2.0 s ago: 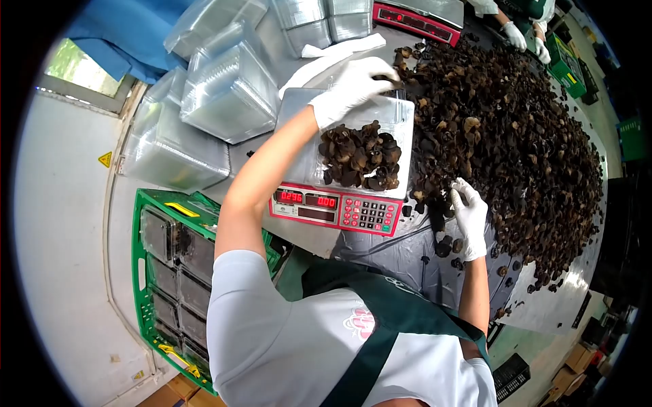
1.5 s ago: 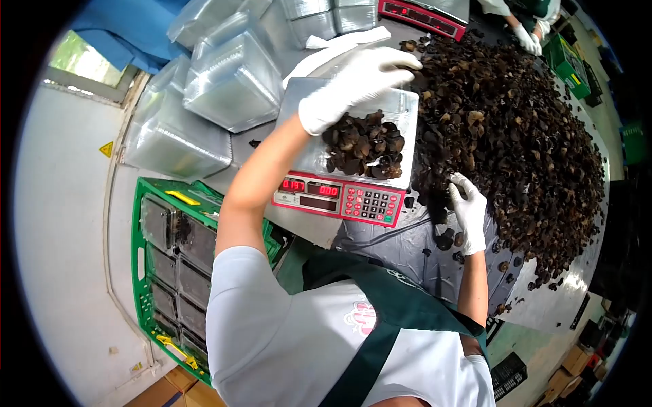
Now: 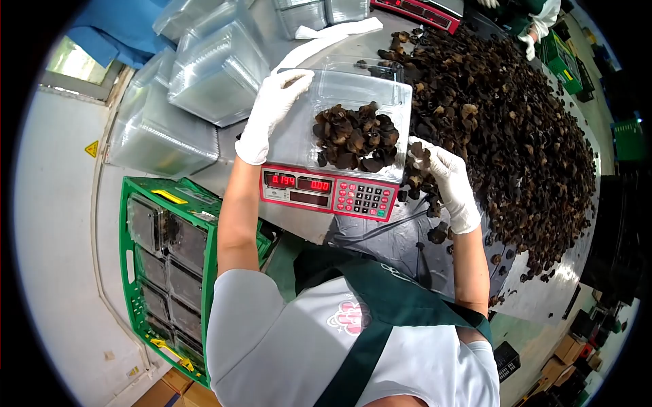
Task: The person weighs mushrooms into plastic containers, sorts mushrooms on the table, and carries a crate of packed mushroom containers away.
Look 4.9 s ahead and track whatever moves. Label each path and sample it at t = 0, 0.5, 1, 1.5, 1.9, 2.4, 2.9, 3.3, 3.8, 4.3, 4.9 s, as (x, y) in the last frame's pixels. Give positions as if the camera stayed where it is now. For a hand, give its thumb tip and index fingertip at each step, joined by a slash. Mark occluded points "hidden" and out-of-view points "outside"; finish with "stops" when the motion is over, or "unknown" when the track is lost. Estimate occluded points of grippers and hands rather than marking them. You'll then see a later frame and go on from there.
left hand: (309, 80)/(311, 75) (300, 75)/(298, 70) (316, 79)/(308, 72) (310, 84)/(304, 76) (315, 79)/(310, 73) (323, 80)/(314, 72) (325, 83)/(320, 75) (313, 67)/(314, 58) (305, 73)/(310, 66) (299, 59)/(315, 61) (310, 154)/(305, 133)
right hand: (426, 152)/(414, 146) (480, 291)/(480, 293) (465, 209)/(469, 204) (400, 141)/(401, 130) (467, 170)/(475, 157) (366, 132)/(381, 111) (450, 132)/(452, 126) (447, 144)/(445, 138) (370, 131)/(380, 113) (432, 142)/(431, 138) (420, 164)/(417, 151)

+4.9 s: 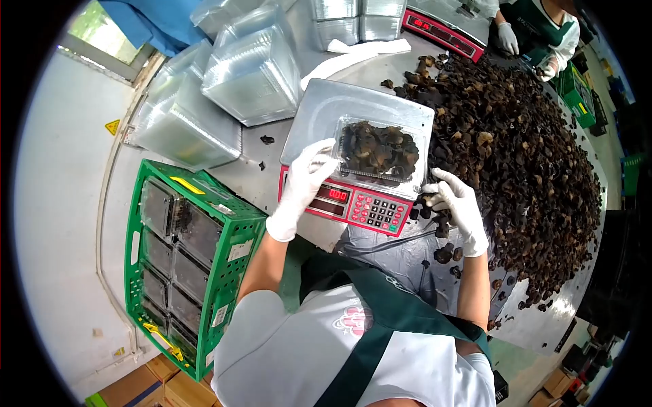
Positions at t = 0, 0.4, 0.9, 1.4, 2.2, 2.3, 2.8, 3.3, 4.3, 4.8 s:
clear plastic clamshell container: (379, 154) (380, 155) (389, 167) (391, 228) (385, 230) (384, 231) (218, 207) (146, 241) (169, 212) (169, 212)
clear plastic clamshell container: hidden hidden hidden hidden hidden hidden hidden hidden (243, 34) (351, 139)
left hand: (335, 163)/(332, 142) (334, 172)/(334, 173) (335, 189)/(334, 181) (345, 197)/(350, 184) (338, 198)/(343, 190) (336, 196)/(342, 185) (166, 229)/(186, 217) (143, 234)/(130, 236) (241, 75)/(233, 74) (355, 189)/(348, 163)
right hand: (436, 183)/(434, 171) (414, 188)/(414, 189) (417, 203)/(419, 199) (441, 204)/(449, 210) (444, 210)/(445, 211) (444, 208)/(445, 217) (343, 245)/(337, 235) (376, 233)/(372, 228) (449, 260)/(448, 258) (429, 283)/(443, 274)

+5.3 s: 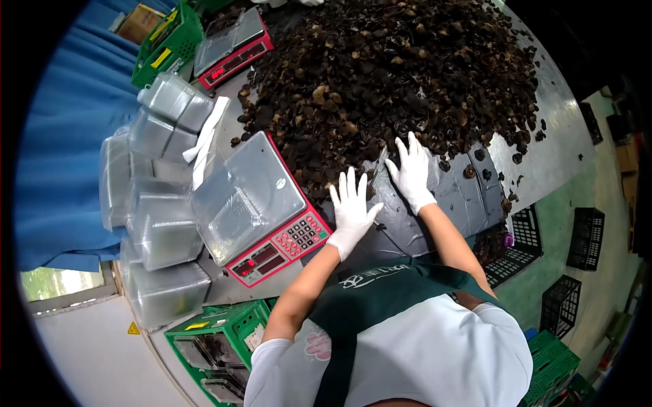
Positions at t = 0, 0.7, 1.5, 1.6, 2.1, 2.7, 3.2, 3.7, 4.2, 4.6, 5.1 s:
handful of dark mushrooms: hidden hidden hidden hidden hidden hidden hidden (408, 207) (409, 203) (421, 203) (400, 185)
left hand: (380, 204)/(362, 174) (384, 147)/(369, 125) (366, 138)/(341, 117) (380, 157)/(364, 134) (377, 237)/(381, 227) (399, 244)/(399, 225) (370, 256)/(363, 214) (404, 235)/(393, 190) (408, 225)/(409, 182) (428, 225)/(440, 189) (399, 190)/(402, 174)
right hand: (388, 162)/(398, 139) (392, 130)/(400, 119) (413, 136)/(425, 116) (404, 150)/(416, 128) (410, 220)/(415, 199) (406, 208)/(415, 189) (427, 244)/(450, 203) (411, 229)/(440, 190) (411, 218)/(412, 185) (432, 217)/(442, 191) (425, 237)/(448, 199)

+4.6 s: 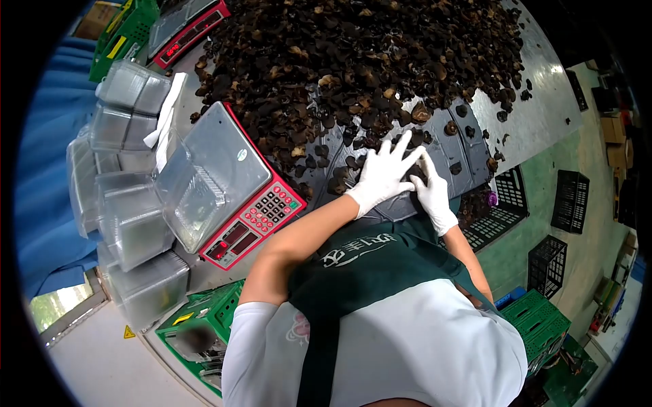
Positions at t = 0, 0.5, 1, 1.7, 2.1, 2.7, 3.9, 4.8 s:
handful of dark mushrooms: (399, 163) (374, 144) (176, 181) (194, 200) (194, 200) (194, 200) hidden hidden
handful of dark mushrooms: hidden hidden hidden (365, 170) (372, 140) (373, 150) (179, 206) hidden
left hand: (409, 187)/(420, 148) (374, 150)/(376, 133) (180, 174)/(170, 166) (355, 213)/(329, 165) (381, 167)/(360, 116) (372, 152)/(379, 135) (177, 217)/(155, 197) (386, 139)/(365, 100)
right hand: (413, 178)/(423, 149) (407, 200)/(430, 158) (380, 159)/(392, 114) (402, 195)/(422, 141) (380, 152)/(380, 110) (399, 166)/(406, 134) (371, 102)/(381, 80) (406, 158)/(411, 139)

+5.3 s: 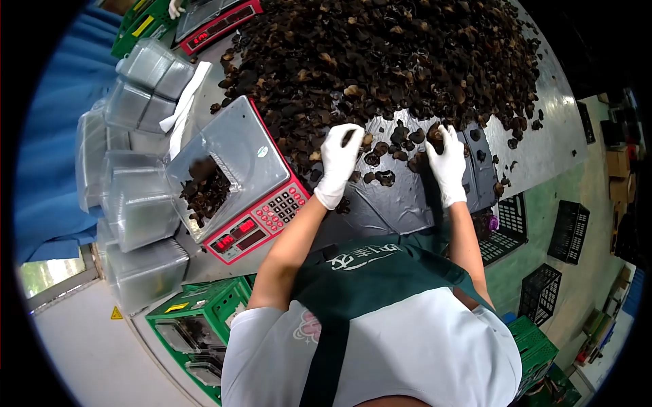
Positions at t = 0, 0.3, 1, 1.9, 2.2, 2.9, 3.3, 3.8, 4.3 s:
clear plastic clamshell container: (205, 190) (205, 190) (205, 190) (205, 190) (205, 190) (205, 190) (205, 190) (205, 190) (219, 178)
handful of dark mushrooms: (347, 139) (331, 150) (339, 158) (242, 182) (191, 196) (200, 193) hidden hidden hidden
left hand: (360, 130)/(357, 127) (315, 133)/(335, 128) (315, 141)/(339, 131) (198, 179)/(202, 169) (178, 199)/(168, 195) (260, 261)/(248, 260) (265, 258)/(265, 253) (190, 212)/(185, 201) (150, 171)/(157, 169)
right hand: (428, 143)/(441, 126) (413, 140)/(418, 132) (411, 158)/(411, 150) (396, 165)/(391, 152) (386, 165)/(381, 154) (341, 198)/(340, 183) (344, 201)/(343, 195) (368, 163)/(365, 153) (347, 153)/(343, 144)

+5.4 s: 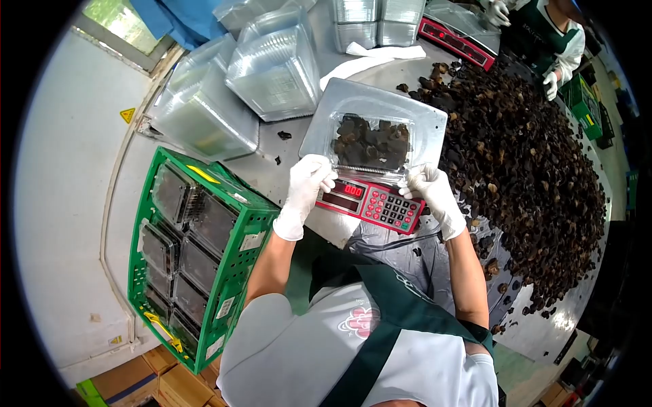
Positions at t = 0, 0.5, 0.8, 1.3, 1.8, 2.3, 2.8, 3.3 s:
clear plastic clamshell container: (373, 147) (379, 201) (377, 220) (372, 226) (350, 241) (146, 279) (164, 297) (147, 290)
left hand: (329, 165)/(328, 163) (339, 179)/(337, 162) (336, 182)/(333, 171) (329, 183)/(326, 176) (318, 211)/(313, 177) (118, 284)/(127, 267) (152, 262)/(138, 265) (221, 231)/(214, 216)
right hand: (409, 173)/(407, 178) (433, 193)/(434, 192) (435, 202)/(438, 203) (433, 207)/(434, 210) (403, 228)/(402, 228) (327, 255)/(324, 250) (350, 246)/(352, 243) (377, 278)/(380, 259)

